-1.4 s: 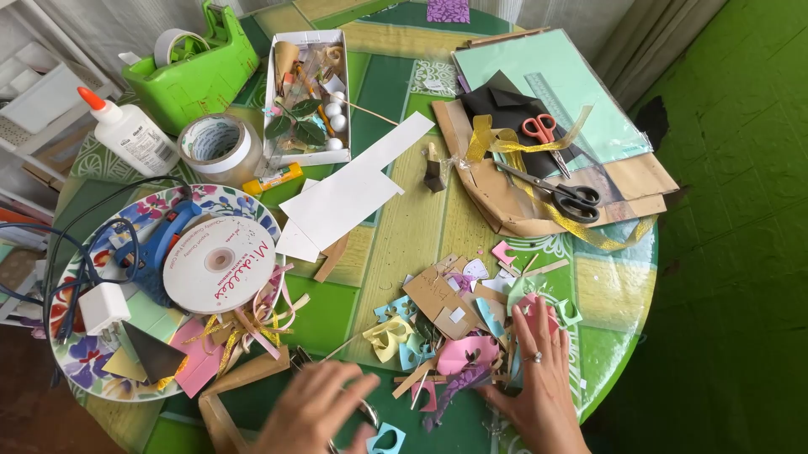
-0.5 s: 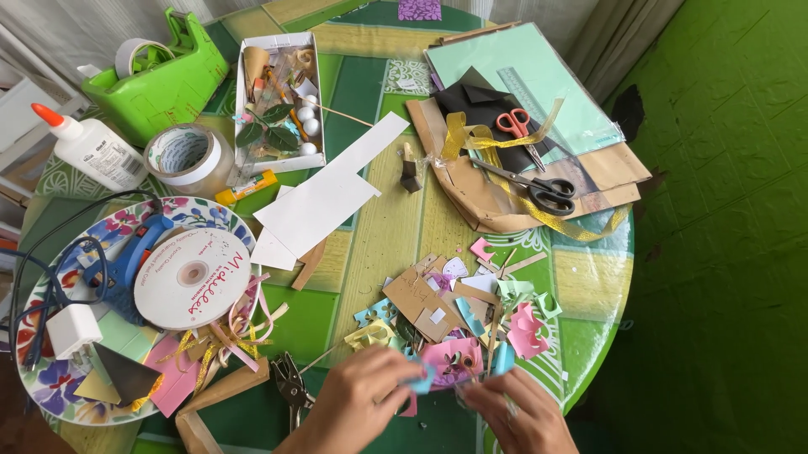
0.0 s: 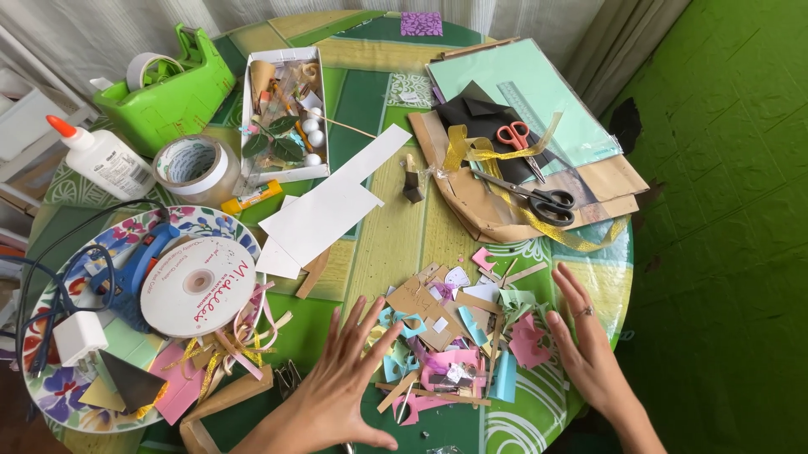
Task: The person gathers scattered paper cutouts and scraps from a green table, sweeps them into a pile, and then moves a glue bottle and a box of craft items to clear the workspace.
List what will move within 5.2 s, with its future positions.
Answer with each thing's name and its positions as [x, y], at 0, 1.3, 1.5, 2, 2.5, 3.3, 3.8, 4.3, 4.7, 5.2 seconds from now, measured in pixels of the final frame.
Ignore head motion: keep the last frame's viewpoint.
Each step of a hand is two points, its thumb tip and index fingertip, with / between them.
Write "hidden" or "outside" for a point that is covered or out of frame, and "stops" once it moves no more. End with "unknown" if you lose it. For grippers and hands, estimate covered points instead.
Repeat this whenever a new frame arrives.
pile of colorful paper scraps: [454, 338] [454, 338] [454, 338] [454, 338] [453, 351] [410, 272] [413, 280] [425, 302] stops
small lavender paper cutout: [457, 276] [438, 250] [407, 263] [290, 163] stops
brown card with long thin tail: [423, 313] [423, 313] [423, 313] [423, 313] [423, 313] [423, 313] [423, 313] [423, 313] [412, 352] [396, 357]
left hand: outside/[396, 320] [400, 308]/[400, 283] [406, 269]/[410, 271] [282, 153]/[257, 130] [423, 408]/[441, 345] [365, 266]/[367, 241] [375, 274]/[385, 256] [345, 341]/[364, 329] [379, 349]/[400, 341] [387, 370]/[379, 371]
right hand: [550, 317]/[552, 269] [451, 250]/[445, 243] [419, 262]/[411, 252] [508, 255]/[497, 241] [469, 359]/[446, 315] [466, 243]/[470, 243] [469, 256]/[461, 234] [520, 288]/[483, 284] [506, 286]/[473, 283] [491, 309]/[475, 297]

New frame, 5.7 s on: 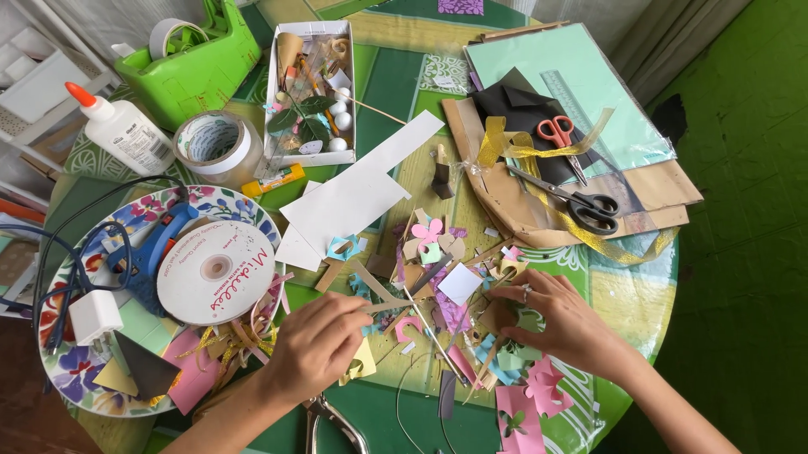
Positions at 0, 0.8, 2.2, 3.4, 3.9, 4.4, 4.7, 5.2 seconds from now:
small white paper piece: [298, 250] [298, 250] [298, 250] [334, 246] [334, 186] [343, 181] [417, 216] [551, 91]
brown card with long thin tail: [372, 303] [406, 330] [343, 207] [349, 207] [344, 188] [350, 180] [417, 168] [543, 55]
small brown card offcut: [497, 315] [477, 318] [333, 210] [342, 200] hidden hidden hidden hidden
left hand: [357, 318]/[368, 322] [413, 371]/[407, 328] [339, 199]/[338, 203] [331, 226]/[326, 211] [327, 211]/[329, 187] [337, 213]/[333, 183] [408, 177]/[381, 154] [379, 149]/[385, 143]
right hand: [502, 336]/[487, 291] [489, 339]/[489, 333] [462, 287]/[450, 288] [514, 286]/[502, 284] [529, 281]/[519, 279] [515, 283]/[501, 281] [433, 186]/[443, 164] [549, 67]/[569, 44]

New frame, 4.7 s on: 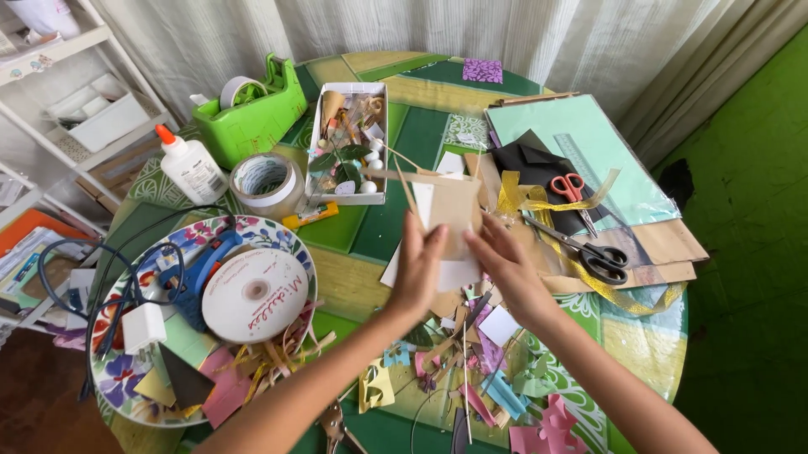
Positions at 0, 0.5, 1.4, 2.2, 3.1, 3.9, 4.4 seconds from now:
long notched white paper sheet: [423, 227] [423, 227] [417, 226] [412, 184] [374, 179] [424, 198] [393, 167]
small white paper piece: [448, 259] [565, 154] [568, 164] stops
brown card with long thin tail: [448, 217] [558, 123] [555, 144] stops
rectangular brown card strip: [446, 300] [446, 300] [446, 300] [449, 296] [457, 260] [481, 221] [445, 279]
pink paper flower: [459, 287] [459, 287] [479, 281] [482, 311] stops
left hand: [439, 224]/[414, 202] [411, 197]/[415, 192] [412, 265]/[384, 239] [380, 209]/[378, 205] [347, 208]/[356, 199] [401, 220]/[409, 206] [379, 204]/[387, 192]
right hand: [461, 233]/[469, 214] [564, 134]/[581, 115] [472, 298]/[466, 248] [482, 306]/[481, 296] [500, 272]/[478, 267] [510, 279]/[493, 241] [495, 299]/[466, 283]

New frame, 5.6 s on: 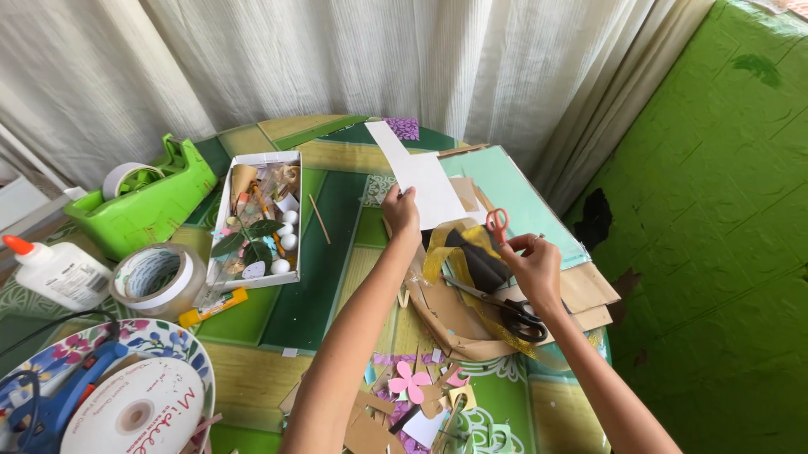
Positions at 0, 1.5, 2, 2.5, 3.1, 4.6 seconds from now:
pile of colorful paper scraps: [417, 410] [417, 410] [417, 410] [404, 430] [410, 452] outside
long notched white paper sheet: [423, 183] [455, 206] stops
rectangular brown card strip: hidden [352, 418] [352, 418] [352, 418] [352, 418] outside
small orange-handled scissors: [500, 232] [470, 237] stops
thin wooden stick: [319, 218] [319, 218] [315, 218] [307, 328] [331, 409] [331, 409]
left hand: [416, 187]/[409, 181] outside unknown
right hand: [505, 249]/[506, 248] [358, 389]/[332, 389] [343, 257]/[327, 245] [358, 378]/[346, 358] outside outside

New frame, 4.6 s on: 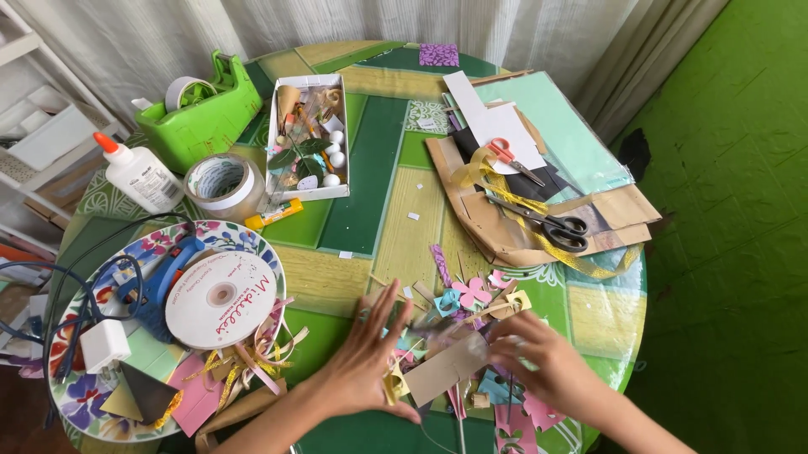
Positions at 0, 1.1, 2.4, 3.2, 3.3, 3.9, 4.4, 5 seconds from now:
pile of colorful paper scraps: [461, 353] [444, 336] [434, 355] [434, 355] [434, 355] [434, 355] [432, 351] [439, 350]
rectangular brown card strip: [446, 368] [447, 336] [448, 356] stops
pink paper flower: [472, 293] [472, 293] [423, 290] [321, 166] [315, 159] [325, 173] stops
left hand: [420, 427]/[404, 304] [422, 341]/[417, 327] [337, 326]/[369, 309] [321, 168]/[319, 164] [317, 163]/[294, 148] [397, 440]/[385, 335] [397, 397]/[396, 335] [475, 407]/[450, 353]
right hand: [493, 359]/[483, 354] [459, 396]/[474, 307] [434, 291]/[434, 285] [437, 261]/[432, 259] [453, 254]/[446, 256] [530, 445]/[519, 360] [501, 401]/[504, 343] [517, 374]/[512, 333]

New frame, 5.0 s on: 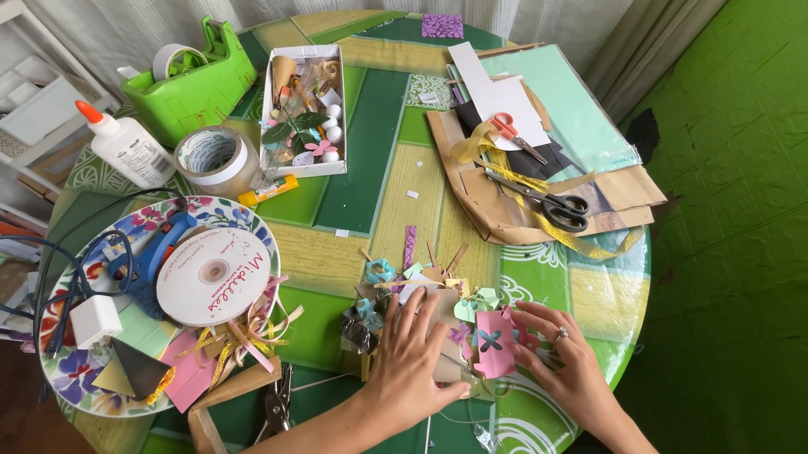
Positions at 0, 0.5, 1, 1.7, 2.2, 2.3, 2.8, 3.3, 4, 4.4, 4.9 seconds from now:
pile of colorful paper scraps: [436, 330] [434, 331] [425, 328] [426, 331] [429, 336] [428, 336] [436, 340] [417, 346] [402, 344] [400, 311] [421, 295]
rectangular brown card strip: [444, 340] [431, 295] [387, 292] [404, 285] [394, 307] [394, 307] [428, 320] hidden hidden hidden hidden
left hand: [471, 387]/[447, 333] [426, 325]/[427, 320] [352, 292]/[345, 304] [381, 400]/[384, 294] [382, 413]/[383, 338] [380, 418]/[382, 323] [389, 373]/[416, 330] [394, 378]/[400, 321] [389, 365]/[336, 279] [425, 438]/[354, 323] [425, 337]/[394, 254]
right hand: [514, 355]/[510, 314] [507, 350]/[501, 336] [512, 348]/[505, 332] [472, 397]/[473, 290] [490, 389]/[489, 304] [487, 408]/[487, 300] [459, 385]/[432, 267] [411, 355]/[378, 306] [393, 324]/[390, 319] [414, 298]/[402, 301] [403, 291]/[415, 297]

